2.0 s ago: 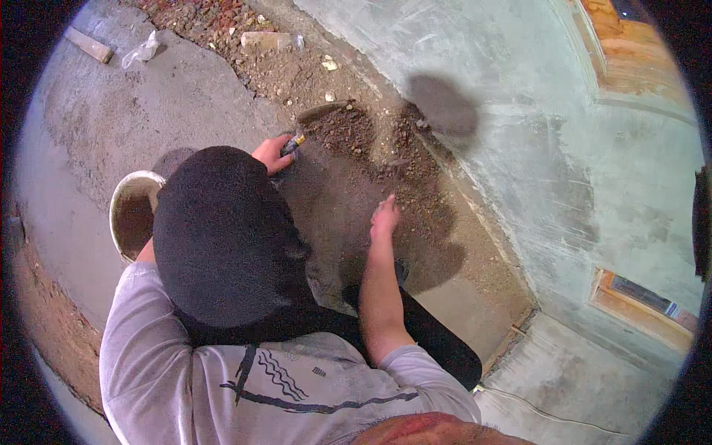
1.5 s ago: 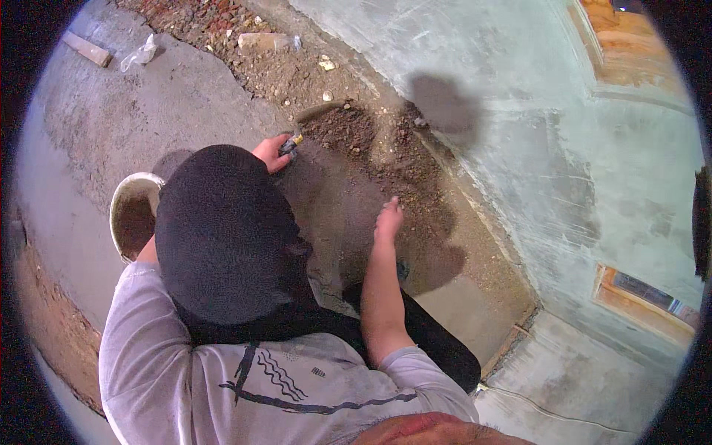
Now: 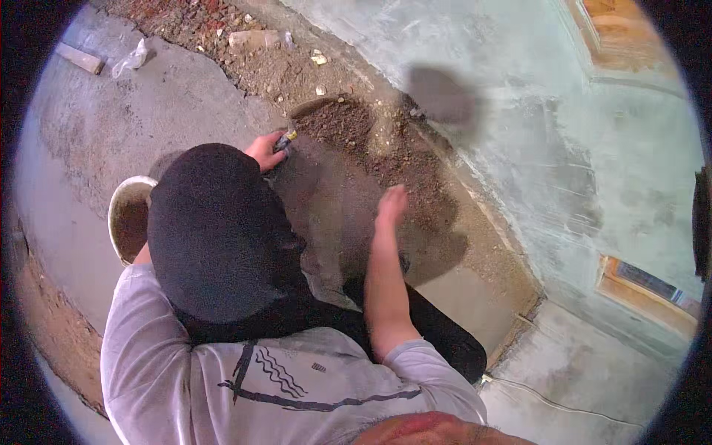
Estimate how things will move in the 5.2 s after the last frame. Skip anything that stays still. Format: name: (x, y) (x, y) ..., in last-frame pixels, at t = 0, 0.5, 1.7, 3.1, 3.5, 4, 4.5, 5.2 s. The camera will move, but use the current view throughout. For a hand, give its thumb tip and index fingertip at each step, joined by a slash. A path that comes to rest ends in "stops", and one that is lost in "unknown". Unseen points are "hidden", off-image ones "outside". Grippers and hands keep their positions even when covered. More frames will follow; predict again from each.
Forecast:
small hammer with thin handle: (405, 174) (449, 145) (443, 144) (417, 145) (408, 147) (386, 161) (397, 157) (399, 178)
right hand: (408, 185)/(396, 191) (434, 162)/(419, 165) (424, 161)/(413, 165) (408, 159)/(397, 163) (408, 159)/(397, 165) (385, 173)/(376, 182) (393, 169)/(383, 177) (400, 189)/(393, 194)

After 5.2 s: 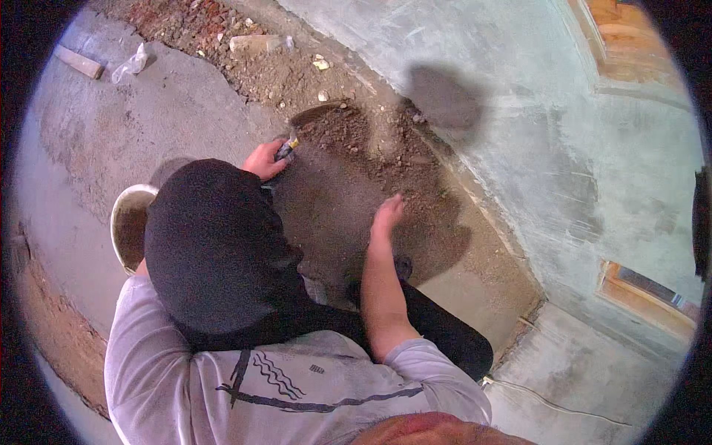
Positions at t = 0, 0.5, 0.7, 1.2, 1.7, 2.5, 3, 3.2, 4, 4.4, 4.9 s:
small hammer with thin handle: (402, 184) (451, 171) (398, 178) (454, 161) (398, 181) (417, 167) (400, 157) (418, 157) (419, 153) (393, 162) (332, 111)
right hand: (403, 195)/(395, 200) (434, 188)/(422, 188) (401, 187)/(391, 193) (435, 181)/(422, 181) (396, 192)/(386, 198) (410, 178)/(400, 186) (399, 168)/(390, 175) (412, 168)/(400, 172) (416, 167)/(406, 169) (391, 169)/(383, 175) (341, 128)/(339, 117)

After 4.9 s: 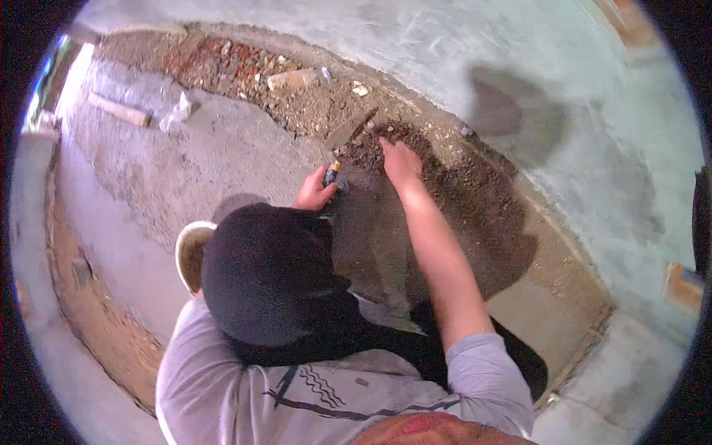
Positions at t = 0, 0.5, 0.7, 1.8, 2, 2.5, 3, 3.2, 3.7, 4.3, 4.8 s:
trowel with black and yellow handle: (338, 142) (339, 142) (346, 141) (324, 116) (336, 132) (360, 124) (350, 118) (350, 126) (353, 128) (343, 117) (359, 125)
small hammer with thin handle: (379, 136) (427, 178) (439, 184) (425, 189) (419, 183) (428, 160) (435, 153) (424, 168) (437, 148) (425, 157) (436, 135)
left hand: (336, 184)/(332, 167) (333, 181)/(331, 170) (330, 177)/(326, 173) (280, 156)/(283, 125) (288, 177)/(284, 149) (328, 155)/(323, 135) (323, 140)/(310, 137) (320, 144)/(302, 146) (318, 150)/(306, 141) (312, 147)/(308, 128) (323, 151)/(311, 136)
right hand: (391, 151)/(387, 141) (428, 190)/(433, 179) (432, 204)/(429, 199) (428, 203)/(428, 199) (420, 198)/(421, 194) (430, 177)/(424, 178) (429, 178)/(433, 172) (417, 187)/(422, 184) (427, 170)/(435, 161) (415, 174)/(421, 168) (427, 164)/(434, 156)

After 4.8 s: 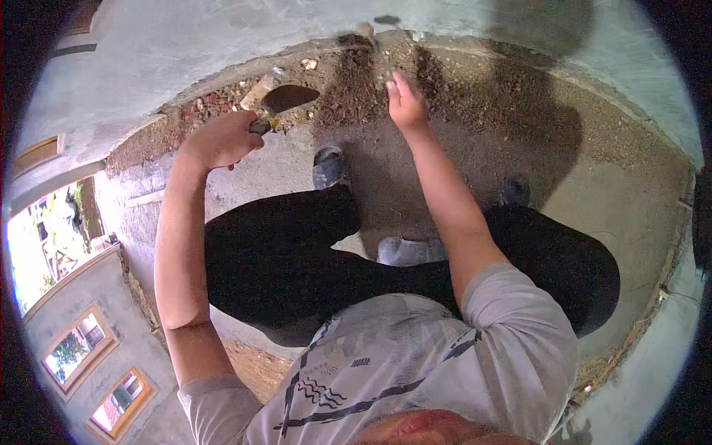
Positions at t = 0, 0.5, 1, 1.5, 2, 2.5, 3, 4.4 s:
trowel with black and yellow handle: (275, 105) (272, 110) (269, 116) (276, 110) (282, 110) (275, 115) (274, 116) (277, 130)
small hammer with thin handle: (383, 59) (351, 60) (375, 59) (404, 84) (401, 96) (387, 85) (396, 45) (412, 77)
left hand: (256, 143)/(249, 137) (258, 146)/(252, 137) (257, 149)/(248, 145) (264, 139)/(254, 148) (268, 134)/(259, 143) (257, 137)/(251, 148) (256, 142)/(249, 150) (258, 163)/(251, 162)
right hand: (392, 88)/(396, 77) (369, 90)/(372, 78) (386, 87)/(392, 77) (409, 102)/(415, 93) (405, 111)/(412, 105) (391, 100)/(397, 88) (398, 77)/(405, 66) (416, 95)/(417, 88)

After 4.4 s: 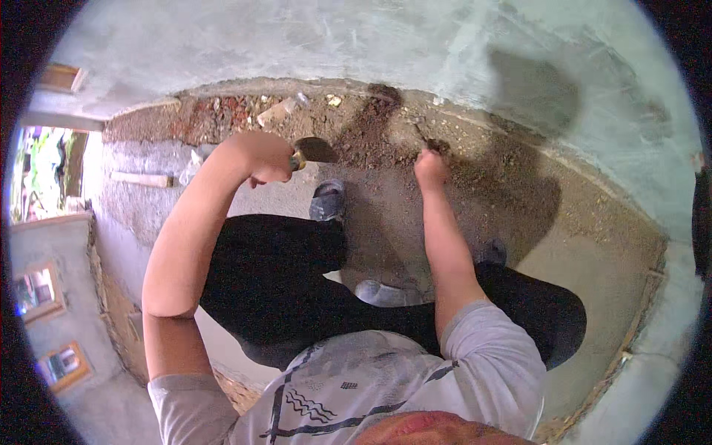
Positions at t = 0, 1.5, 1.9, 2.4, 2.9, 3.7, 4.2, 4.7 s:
small hammer with thin handle: (422, 137) (441, 134) (454, 121) (451, 149) (448, 158) (478, 140) (466, 147) (471, 165)
right hand: (422, 153)/(424, 148) (437, 156)/(442, 148) (451, 145)/(454, 140) (447, 164)/(451, 163) (445, 173)/(447, 174) (475, 164)/(470, 159) (467, 166)/(466, 163) (471, 181)/(473, 182)

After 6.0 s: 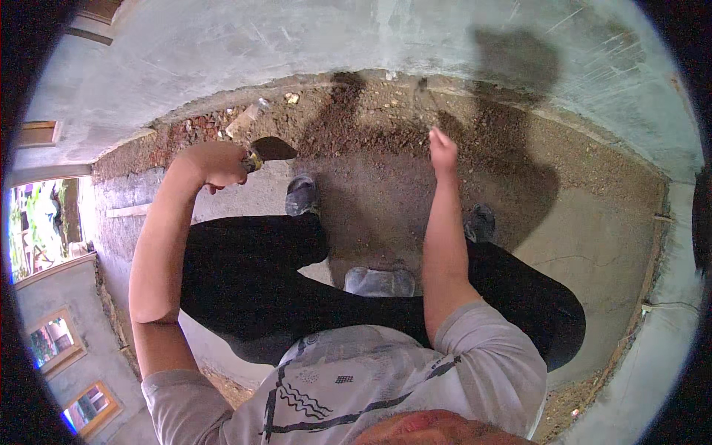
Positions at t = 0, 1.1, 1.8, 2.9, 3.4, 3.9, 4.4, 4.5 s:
small hammer with thin handle: (424, 115) (423, 136) (415, 124) (409, 119) (417, 96) (411, 95) (399, 110) (401, 98)
right hand: (430, 133)/(435, 129) (426, 148)/(430, 146) (419, 140)/(426, 137) (410, 129)/(416, 123) (418, 121)/(420, 116) (416, 117)/(417, 111) (402, 127)/(407, 122) (405, 117)/(408, 111)

